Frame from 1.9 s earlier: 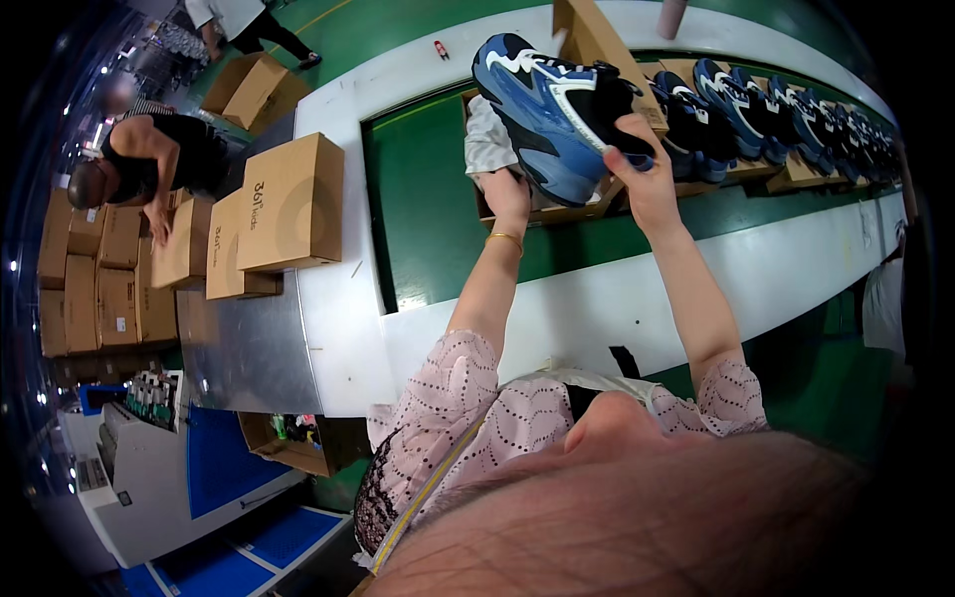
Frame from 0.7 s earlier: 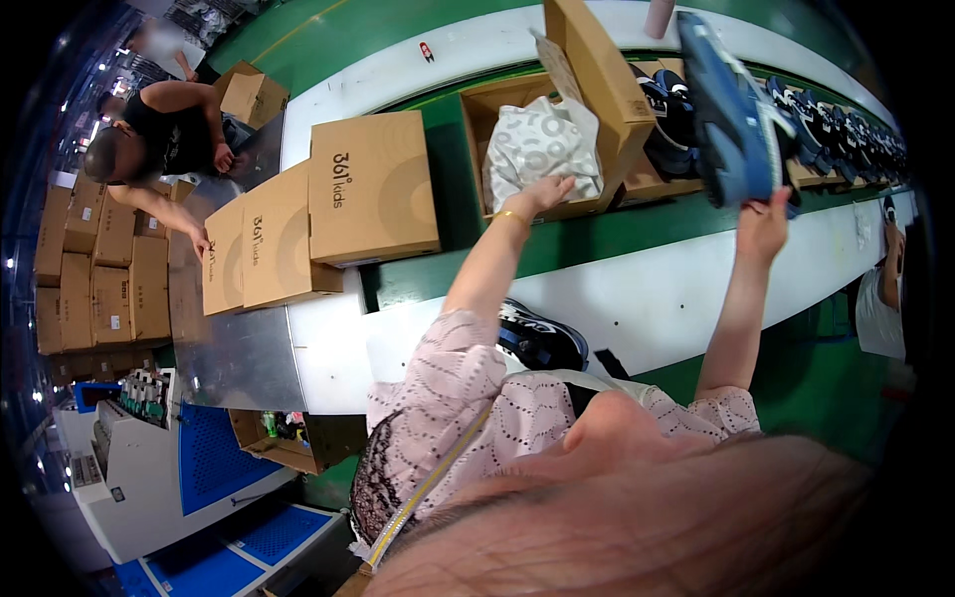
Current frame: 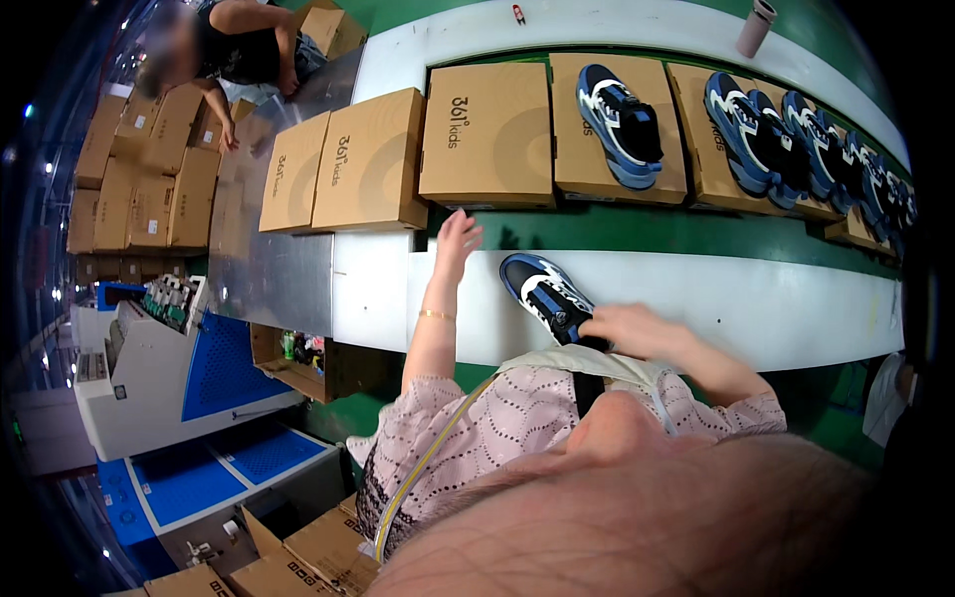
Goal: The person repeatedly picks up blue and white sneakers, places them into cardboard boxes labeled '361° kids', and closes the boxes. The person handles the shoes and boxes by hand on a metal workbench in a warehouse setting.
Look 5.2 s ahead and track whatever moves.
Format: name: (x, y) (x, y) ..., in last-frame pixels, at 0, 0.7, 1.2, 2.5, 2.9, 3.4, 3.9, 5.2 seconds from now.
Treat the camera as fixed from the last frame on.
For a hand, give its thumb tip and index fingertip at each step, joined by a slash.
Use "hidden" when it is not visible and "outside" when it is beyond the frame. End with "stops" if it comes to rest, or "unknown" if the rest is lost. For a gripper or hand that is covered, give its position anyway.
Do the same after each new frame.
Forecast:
blue and white sneaker: (552, 300) (704, 164) (690, 141) stops
blue and white sneaker: hidden hidden (528, 172) (506, 124) (511, 105) (533, 129) (602, 131) (499, 119)
blue and white sneaker: hidden hidden hidden hidden (482, 172) (477, 275) (477, 275) (545, 205)
brown 361° kids shoebox: (486, 134) (457, 136) (544, 156) (502, 158) (502, 158) (502, 158) (503, 142) (404, 175)
brown 361° kids shoebox: (370, 161) (370, 161) (370, 161) (370, 161) (370, 161) (370, 161) (370, 161) (428, 151)
left hand: (460, 214)/(460, 214) (508, 154)/(488, 133) (597, 227)/(611, 182) (503, 175)/(489, 150) (471, 156)/(486, 144) (444, 158)/(424, 130) (510, 187)/(510, 177) (469, 191)/(443, 203)
right hand: (603, 351)/(592, 340) (703, 267)/(721, 264) (569, 248)/(572, 239) (490, 142)/(505, 122) (515, 140)/(527, 118) (575, 140)/(574, 138) (657, 177)/(659, 167) (595, 267)/(607, 257)

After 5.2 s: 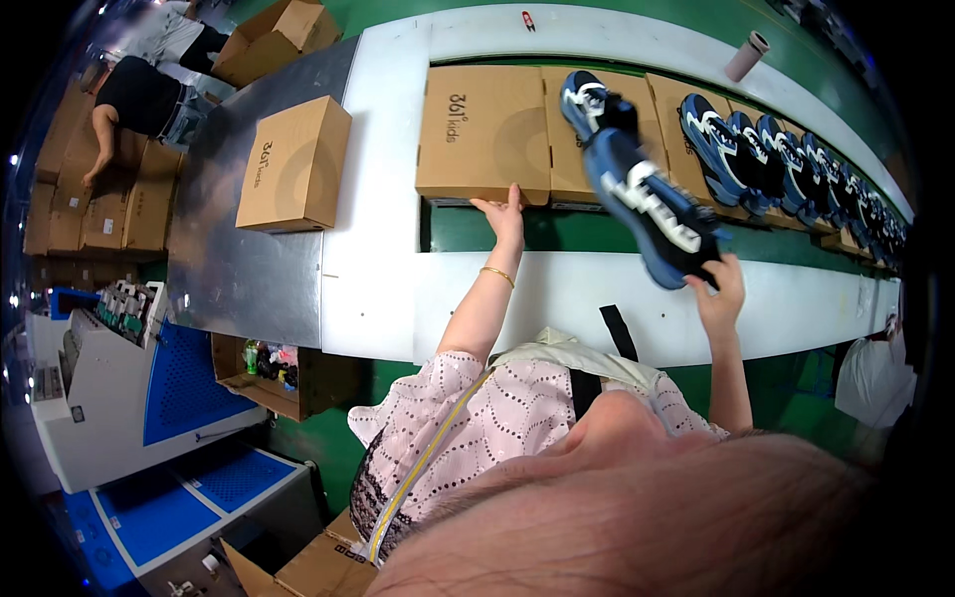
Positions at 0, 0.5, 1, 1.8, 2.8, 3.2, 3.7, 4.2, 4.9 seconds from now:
blue and white sneaker: (594, 107) (594, 107) (622, 110) (657, 128) stops
blue and white sneaker: (652, 209) (728, 109) (714, 107) (696, 140) stops
blue and white sneaker: hidden hidden hidden hidden (547, 94) (575, 100) (597, 104) (612, 117) (716, 158)
blue and white sneaker: hidden hidden hidden hidden hidden hidden (451, 183) (490, 188) (490, 188)
brown 361° kids shoebox: (482, 134) (497, 133) (497, 133) (503, 132) (517, 131) (517, 131) (517, 131) (517, 131) (536, 101)
white patterned tissue paper: hidden hidden hidden (489, 121) (502, 118) (525, 123) (521, 118) (545, 159) (514, 112)
left hand: (517, 187)/(476, 199) (459, 182)/(454, 187) (671, 160)/(657, 133) (575, 144)/(562, 139) (507, 159)/(501, 126) (517, 175)/(503, 151) (448, 226)/(480, 204) (546, 180)/(561, 133) (544, 116)/(541, 101)
right hand: (690, 278)/(706, 267) (743, 160)/(755, 159) (731, 138)/(746, 140) (504, 245)/(505, 235) (563, 130)/(575, 117) (607, 127)/(615, 119) (636, 127)/(641, 119) (670, 153)/(676, 139) (763, 252)/(749, 216)

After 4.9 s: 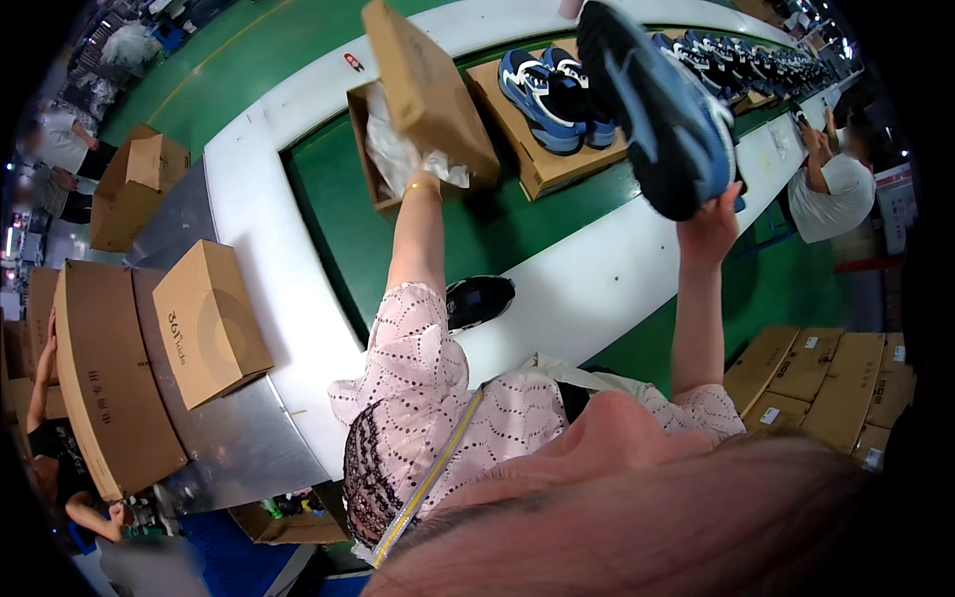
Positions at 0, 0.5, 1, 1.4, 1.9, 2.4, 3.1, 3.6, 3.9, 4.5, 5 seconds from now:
blue and white sneaker: (660, 112) (464, 158) (471, 168) (471, 168) (471, 168) (471, 168) (471, 168) (471, 168) (471, 168) (471, 168) hidden
blue and white sneaker: (477, 301) (477, 301) (447, 331) (609, 188) (531, 141) (541, 132) (541, 132) (541, 132) (541, 132) (541, 132) hidden
blue and white sneaker: hidden hidden hidden hidden hidden hidden hidden (398, 193) (403, 186) (400, 177) (423, 162)
brown 361° kids shoebox: (421, 127) (460, 187) (460, 187) (482, 190) (477, 196) (477, 196) (477, 196) (477, 196) (477, 196) hidden hidden
brown 361° kids shoebox: (210, 322) (210, 322) (210, 322) (210, 322) (210, 322) (209, 323) (369, 208) (377, 210) (380, 213) (394, 225) (394, 225)
white patterned tissue paper: hidden hidden hidden hidden hidden hidden hidden (354, 217) (354, 217) (336, 210) (346, 264)
left hand: (431, 136)/(421, 121) (392, 243)/(382, 226) (388, 261)/(390, 259) (443, 225)/(439, 238) (321, 292)/(317, 295) (231, 346)/(237, 344) (440, 248)/(430, 247) (453, 292)/(452, 272) (400, 274)/(390, 267) (360, 213)/(350, 195) (326, 364)/(339, 342)
right hand: (738, 188)/(712, 159) (504, 207)/(501, 187) (509, 312)/(502, 295) (644, 249)/(658, 225) (564, 176)/(566, 146) (536, 282)/(534, 277) (492, 316)/(493, 313) (397, 249)/(390, 249) (414, 220)/(406, 213) (430, 218)/(434, 175) (443, 203)/(454, 166)

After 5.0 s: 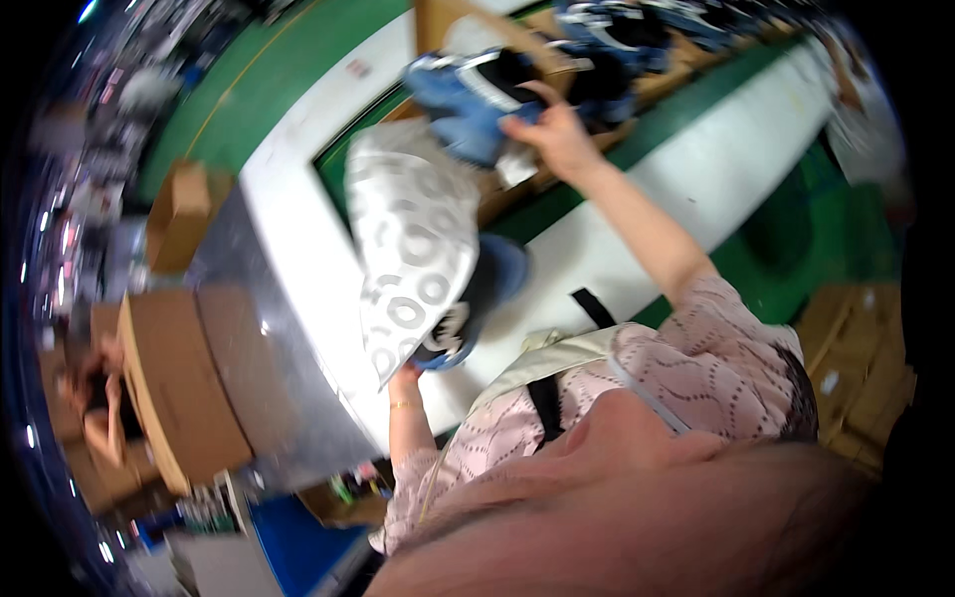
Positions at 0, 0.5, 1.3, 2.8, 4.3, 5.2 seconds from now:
blue and white sneaker: (477, 101) (517, 99) (674, 82) (440, 163) stops
blue and white sneaker: (470, 303) (488, 336) (488, 336) (558, 113) (511, 128) (511, 128)
white patterned tissue paper: (410, 231) (365, 188) (425, 131) hidden hidden hidden
left hand: (399, 336)/(410, 313) (336, 187)/(299, 205) (421, 149)/(424, 123) (449, 206)/(418, 187) (329, 447)/(339, 438) (332, 450)/(339, 445)
right hand: (507, 125)/(510, 92) (600, 121)/(591, 91) (753, 150)/(719, 114) (604, 198)/(610, 177) (376, 390)/(373, 377) (369, 362)/(365, 353)

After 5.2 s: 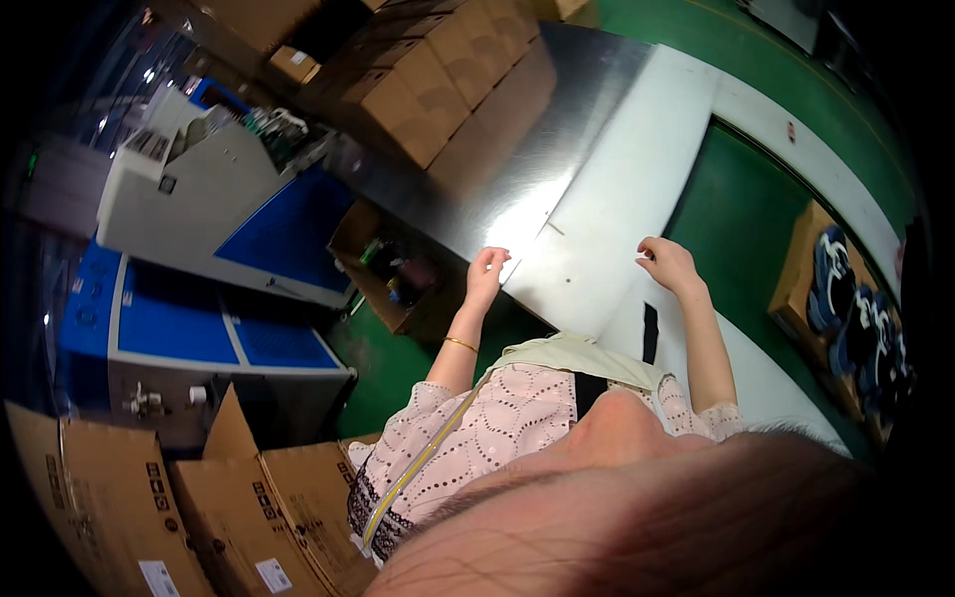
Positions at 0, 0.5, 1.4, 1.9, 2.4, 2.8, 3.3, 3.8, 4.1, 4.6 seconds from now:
brown 361° kids shoebox: (406, 116) (406, 116) (474, 166) (565, 194) (553, 160) (592, 169) (586, 155) (609, 149) (618, 156) (645, 149)
left hand: (502, 252)/(508, 257) (457, 214)/(450, 200) (508, 224)/(515, 210) (526, 276)/(544, 254) (558, 233)/(518, 182) (533, 140)/(525, 123) (556, 188)/(548, 204) (622, 225)/(631, 208) (582, 196)/(576, 166) (597, 177)/(593, 169)
right hand: (642, 262)/(645, 253) (597, 240)/(600, 233) (611, 246)/(616, 242) (618, 213)/(623, 233) (540, 149)/(546, 139) (659, 187)/(672, 205) (646, 197)/(669, 198) (642, 175)/(667, 172) (705, 203)/(702, 208) (711, 208)/(702, 215)

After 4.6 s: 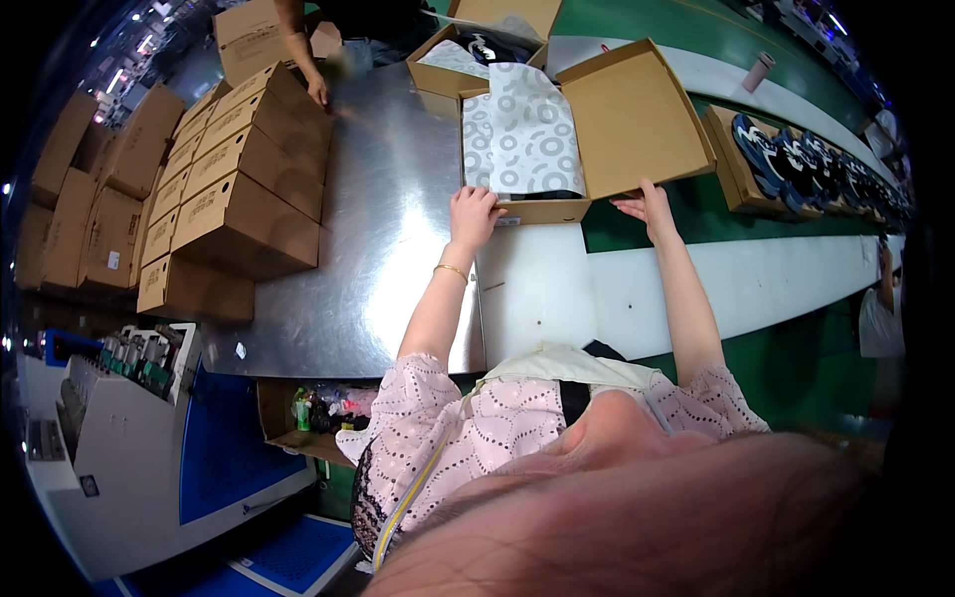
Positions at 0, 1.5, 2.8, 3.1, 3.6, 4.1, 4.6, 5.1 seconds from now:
blue and white sneaker: (500, 49) (500, 49) (500, 49) (500, 49) (500, 49) (500, 49) (664, 162) (745, 234)
brown 361° kids shoebox: (525, 149) (515, 152) (517, 126) (508, 120) (547, 121) stops
brown 361° kids shoebox: (477, 63) (477, 63) (477, 63) (658, 125) (689, 130) (711, 148) (663, 154) (637, 160)
white patterned tissue paper: (455, 60) (455, 60) (455, 60) (455, 60) (455, 60) (455, 60) (455, 60) (638, 144)
left hand: (504, 210)/(494, 204) (481, 201)/(480, 207) (497, 180)/(485, 179) (503, 174)/(497, 165) (652, 173)/(643, 171) (700, 211)/(697, 186) (639, 204)/(627, 202) (632, 162)/(630, 145)
right hand: (639, 172)/(626, 182) (627, 187)/(613, 195) (608, 132)/(600, 146) (636, 177)/(645, 164) (655, 159)/(659, 150) (682, 189)/(677, 185) (667, 181)/(664, 165) (737, 295)/(734, 285)

